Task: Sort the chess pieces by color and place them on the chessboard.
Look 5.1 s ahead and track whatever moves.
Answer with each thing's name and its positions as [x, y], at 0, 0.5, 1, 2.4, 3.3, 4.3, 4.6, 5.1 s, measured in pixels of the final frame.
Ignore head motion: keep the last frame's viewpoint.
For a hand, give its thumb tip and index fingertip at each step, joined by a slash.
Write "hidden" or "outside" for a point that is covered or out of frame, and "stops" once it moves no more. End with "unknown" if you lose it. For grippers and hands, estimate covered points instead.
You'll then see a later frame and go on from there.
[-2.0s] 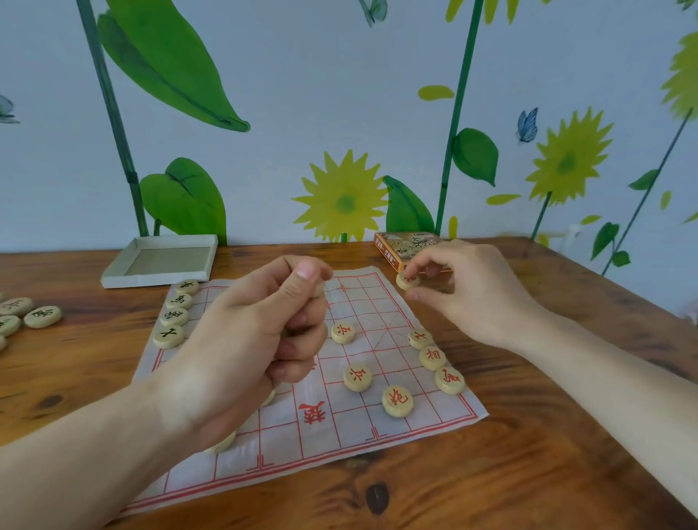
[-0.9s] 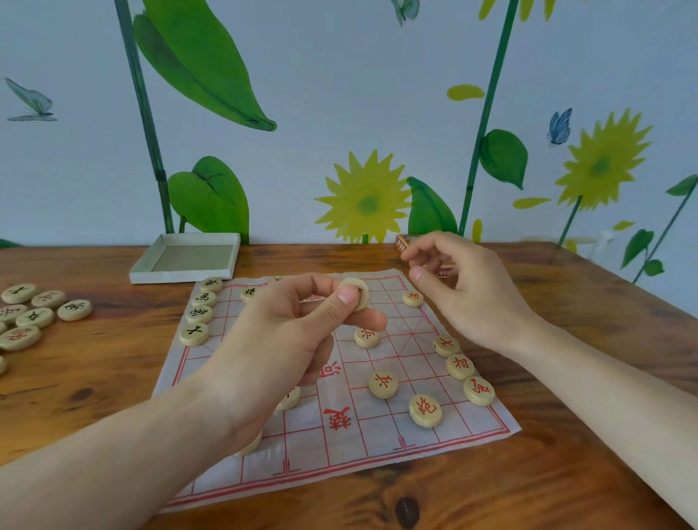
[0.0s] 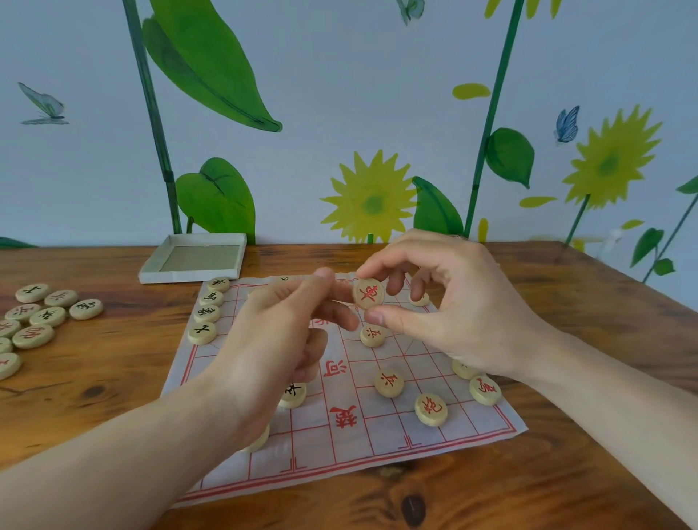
red chariot chess piece: [369, 293] [406, 308] [523, 399] hidden [496, 418] hidden hidden hidden
red chariot chess piece: hidden hidden [448, 363] [297, 359] [401, 256] [377, 274] stops
left hand: [329, 270]/[360, 298] [354, 352]/[397, 302] [495, 397]/[442, 347] [268, 346]/[268, 320] [304, 265]/[320, 251] [160, 251]/[178, 235] outside outside
right hand: [367, 315]/[361, 278] [403, 328]/[405, 294] [523, 422]/[533, 405] [300, 388]/[292, 333] [399, 263]/[402, 255] [174, 293]/[169, 286] [19, 350]/[8, 341] outside

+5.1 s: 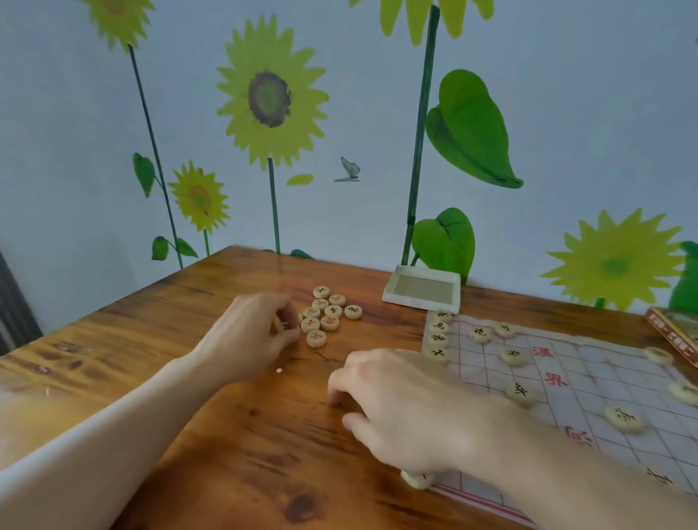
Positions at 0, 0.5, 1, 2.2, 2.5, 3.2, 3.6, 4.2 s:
left hand: [301, 328]/[298, 325] [306, 311]/[305, 300] [319, 330]/[333, 318] [316, 322]/[333, 315] [312, 354]/[329, 343] [317, 273]/[344, 298] [327, 299]/[335, 297] [333, 271]/[331, 292]

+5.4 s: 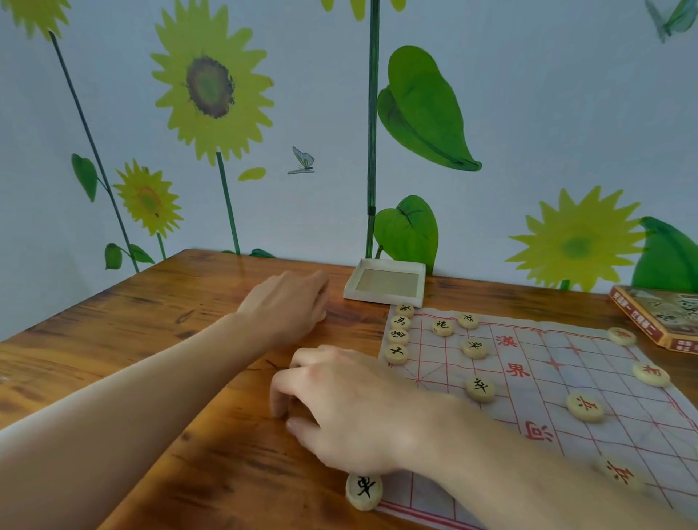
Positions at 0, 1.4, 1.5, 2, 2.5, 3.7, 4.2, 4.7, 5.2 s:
bunch of wooden chess pieces: hidden [283, 299] [282, 301] [292, 286] [289, 281] [346, 332] [333, 339] [337, 343] [339, 344]
red soldier chess piece: hidden hidden hidden hidden hidden [381, 331] [404, 289] [411, 290] [418, 282]
left hand: [329, 289]/[319, 295] [299, 286]/[281, 287] [302, 289]/[283, 287] [290, 283]/[284, 288] [297, 282]/[288, 288] [375, 297]/[373, 321] [358, 305]/[360, 318] [369, 333]/[368, 325] [367, 322]/[377, 326]
right hand: [286, 414]/[278, 408] [284, 414]/[274, 409] [283, 413]/[275, 408] [283, 412]/[275, 407] [283, 412]/[274, 406] [367, 344]/[375, 333] [405, 289]/[395, 286] [395, 308]/[404, 274] [409, 288]/[408, 279]

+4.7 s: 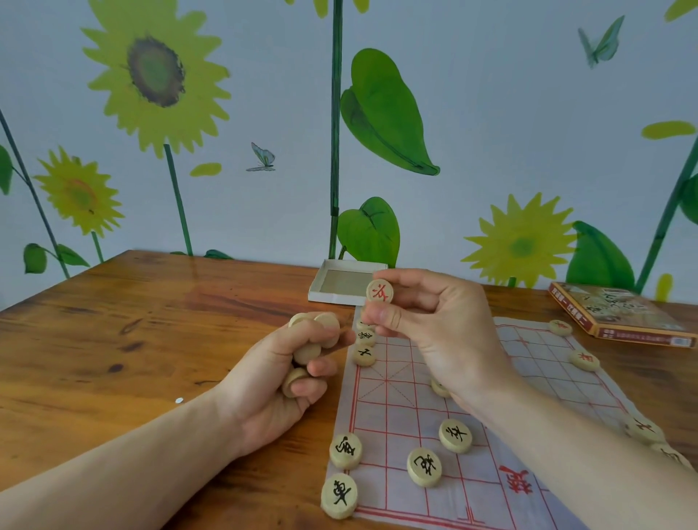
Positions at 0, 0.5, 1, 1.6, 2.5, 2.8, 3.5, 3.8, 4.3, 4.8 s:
bunch of wooden chess pieces: [306, 349] [310, 349] [394, 317] [472, 355] [542, 430] [541, 433] [503, 398] [444, 357] [307, 366] [315, 368]
red soldier chess piece: [380, 292] [386, 285] [476, 294] [577, 360] [586, 520] stops
black advisor chess piece: hidden hidden hidden hidden [602, 419] [602, 425] [628, 388] [592, 389] [385, 363] [356, 398]
left hand: [340, 336]/[337, 329] [338, 326]/[347, 329] [424, 282]/[425, 293] [502, 316]/[505, 340] [600, 388]/[569, 432] [594, 392]/[564, 460] [529, 346]/[556, 398] [469, 309]/[483, 345] [325, 316]/[340, 346] [331, 319]/[337, 365]
right hand: [366, 311]/[373, 277] [380, 291]/[378, 281] [480, 291]/[469, 296] [589, 373]/[576, 360] [629, 443]/[609, 372] [583, 441]/[579, 390] [619, 427]/[613, 369] [581, 407]/[579, 377] [382, 367]/[381, 352] [371, 363]/[357, 367]

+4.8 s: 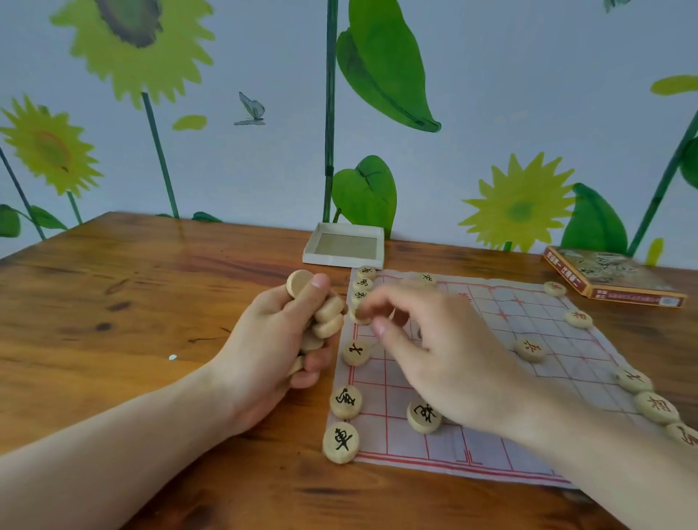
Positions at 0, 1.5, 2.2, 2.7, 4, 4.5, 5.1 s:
bunch of wooden chess pieces: [314, 322] [325, 317] [398, 366] [449, 428] [491, 294] [446, 282] [470, 333]
black soldier chess piece: hidden [418, 287] [471, 454] stops
red soldier chess piece: hidden hidden [440, 338] [511, 371] [573, 295] [506, 314] [518, 313]
left hand: [330, 273]/[336, 320] [355, 263]/[366, 285] [434, 317]/[448, 342] [506, 365]/[519, 398] [512, 228]/[552, 250] [465, 241]/[487, 246] [524, 271]/[506, 324]
right hand: [371, 318]/[357, 321] [415, 304]/[423, 276] [505, 428]/[496, 435] [526, 367]/[532, 347] [571, 311]/[580, 289] [513, 314]/[507, 314] [495, 314]/[490, 274]

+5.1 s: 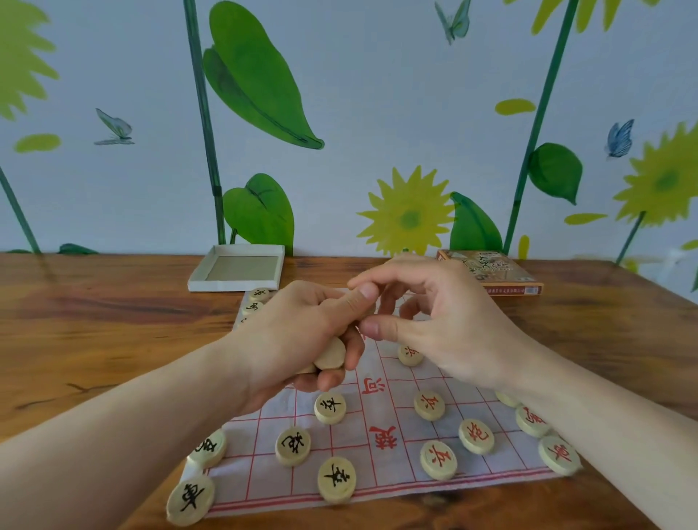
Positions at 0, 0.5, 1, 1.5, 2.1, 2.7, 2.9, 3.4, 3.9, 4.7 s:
bunch of wooden chess pieces: [329, 353] [324, 327] [321, 323] [371, 321] [402, 317] [409, 348] [407, 344] [414, 352] [399, 333] [404, 336]
red general chess piece: hidden [383, 276] [386, 275] [474, 292] [484, 348] [489, 347] stops
red advisor chess piece: hidden hidden hidden [399, 288] [428, 281] [455, 317] [457, 309] [461, 299] [479, 302] hidden
left hand: [377, 285]/[363, 339] [341, 267]/[364, 309] [338, 296]/[360, 303] [402, 279]/[427, 287] [430, 273]/[430, 292] [449, 309]/[456, 334] [451, 297]/[466, 333] [437, 289]/[452, 334] [407, 305]/[433, 309] [406, 307]/[433, 310]
right hand: [361, 328]/[352, 289] [381, 296]/[377, 265] [383, 300]/[384, 265] [469, 306]/[461, 279] [518, 342]/[479, 344] [454, 338]/[444, 296] [459, 320]/[445, 293] [464, 324]/[458, 284] [482, 312]/[478, 296] [432, 336]/[427, 302]

